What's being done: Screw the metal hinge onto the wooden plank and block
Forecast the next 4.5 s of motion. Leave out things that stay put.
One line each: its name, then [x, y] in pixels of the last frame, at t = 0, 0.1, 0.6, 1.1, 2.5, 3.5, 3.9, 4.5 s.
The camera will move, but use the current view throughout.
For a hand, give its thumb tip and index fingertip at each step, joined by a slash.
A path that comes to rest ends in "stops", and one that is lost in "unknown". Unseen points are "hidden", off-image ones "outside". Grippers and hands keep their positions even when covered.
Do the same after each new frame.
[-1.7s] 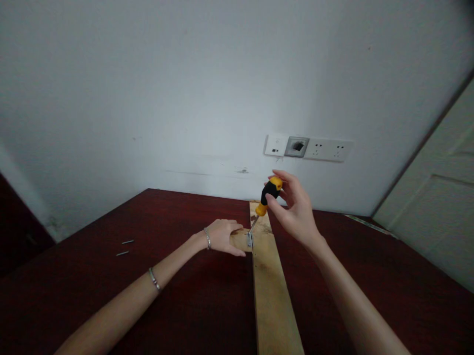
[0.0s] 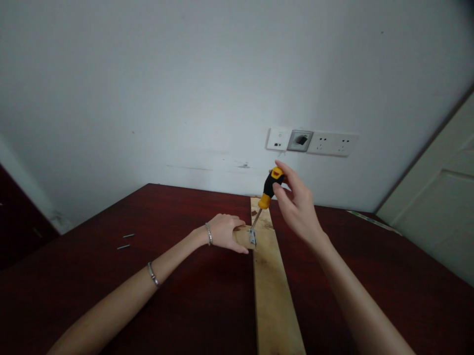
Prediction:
yellow and black screwdriver: [265, 200] [264, 201] [261, 201] [261, 202] [259, 202] [272, 229] [274, 245] [274, 247]
right hand: [274, 185]/[272, 163] [267, 189]/[270, 166] [260, 194]/[264, 168] [262, 193]/[263, 167] [255, 198]/[261, 167] [266, 213]/[263, 206] [264, 232]/[262, 220] [262, 220]/[259, 211]

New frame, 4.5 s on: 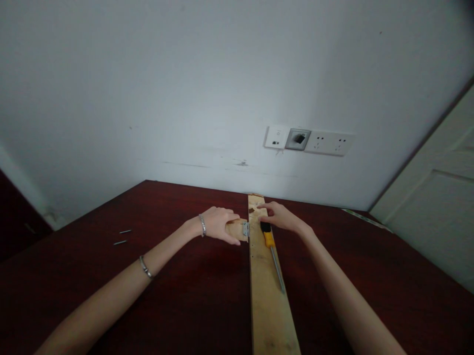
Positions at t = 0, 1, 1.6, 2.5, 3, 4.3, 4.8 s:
right hand: [259, 218]/[256, 208] [249, 223]/[246, 226] [250, 226]/[248, 227] [251, 221]/[247, 226] [249, 223]/[246, 226] [246, 223]/[244, 226] [248, 220]/[246, 221]

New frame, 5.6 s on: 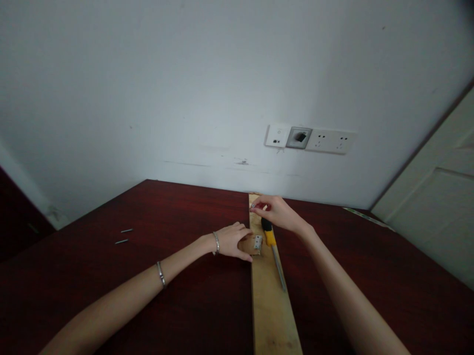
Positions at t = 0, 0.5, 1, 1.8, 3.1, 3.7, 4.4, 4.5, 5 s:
yellow and black screwdriver: [271, 241] [271, 241] [271, 241] [271, 241] [271, 241] [271, 241] [272, 242] [271, 241] [285, 196]
small wooden block: [250, 245] [247, 245] [246, 246] [246, 246] [246, 246] [246, 246] [246, 242] [243, 238] [238, 229]
metal hinge: [258, 244] [256, 244] [256, 244] [256, 244] [256, 244] [256, 244] [254, 241] [250, 237] [246, 227]
silver screw: [252, 210] [252, 210] [243, 213] [204, 193] [129, 223] stops
left hand: [252, 265]/[252, 235] [244, 262]/[251, 227] [245, 218]/[245, 216] [205, 195]/[206, 197] [134, 222]/[135, 223] [235, 260]/[242, 226] [242, 262]/[250, 234] [241, 258]/[247, 232] [240, 246]/[240, 222]
right hand: [253, 209]/[251, 211] [252, 210]/[250, 212] [244, 211]/[245, 214] [264, 193]/[261, 192] [254, 205]/[252, 206] [262, 228]/[263, 213] [261, 228]/[260, 214] [261, 227]/[261, 213] [285, 188]/[294, 163]

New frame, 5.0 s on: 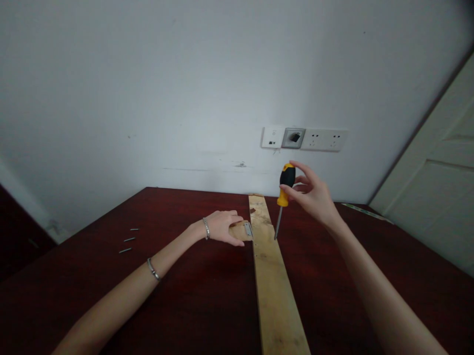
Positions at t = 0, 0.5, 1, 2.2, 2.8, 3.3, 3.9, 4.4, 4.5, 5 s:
yellow and black screwdriver: [284, 196] [277, 196] [270, 201] [267, 204] [266, 205] [267, 208] [266, 206] [263, 206] stops
small wooden block: [240, 231] [244, 237] stops
metal hinge: [248, 229] [252, 236] stops
left hand: [243, 248]/[242, 224] [248, 255]/[249, 229] [248, 256]/[249, 228] [249, 257]/[251, 229] [250, 258]/[252, 229] [249, 260]/[250, 230] stops
right hand: [283, 188]/[290, 163] [279, 191]/[292, 160] [271, 197]/[281, 166] [267, 200]/[276, 168] [266, 203]/[273, 170] [262, 199]/[275, 174] [268, 196]/[269, 169] [263, 205]/[266, 168] [259, 204]/[266, 170] [259, 202]/[262, 172]

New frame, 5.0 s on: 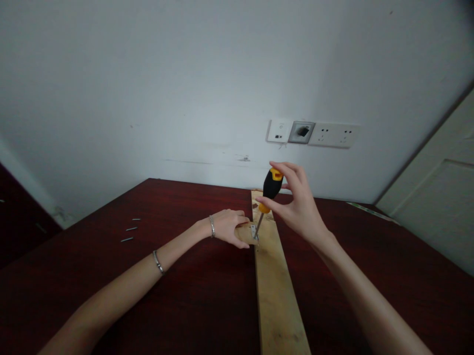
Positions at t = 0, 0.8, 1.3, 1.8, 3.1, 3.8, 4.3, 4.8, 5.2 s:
right hand: [262, 197]/[268, 165] [272, 193]/[279, 162] [272, 193]/[277, 165] [265, 196]/[273, 167] [268, 191]/[276, 163] [267, 193]/[272, 167] [268, 191]/[274, 163] [271, 192]/[271, 167] [272, 191]/[272, 169]

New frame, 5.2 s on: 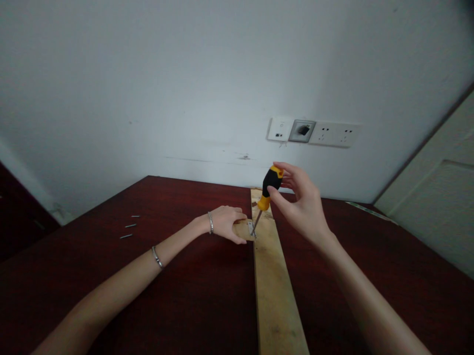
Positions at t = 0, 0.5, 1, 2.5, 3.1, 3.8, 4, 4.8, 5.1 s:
yellow and black screwdriver: [265, 200] [264, 200] [269, 198] [272, 234] stops
small wooden block: [243, 230] [242, 230] [243, 229] [240, 220] stops
left hand: [245, 246]/[246, 222] [245, 246]/[246, 223] [245, 245]/[247, 220] [241, 235]/[243, 214] [242, 237]/[243, 215] [243, 235]/[245, 213] [243, 234]/[245, 210] stops
right hand: [272, 189]/[272, 166] [266, 191]/[270, 169] [269, 188]/[279, 164] [262, 214]/[264, 207] [260, 213]/[265, 209] [253, 211]/[251, 216] [253, 211]/[253, 218] stops

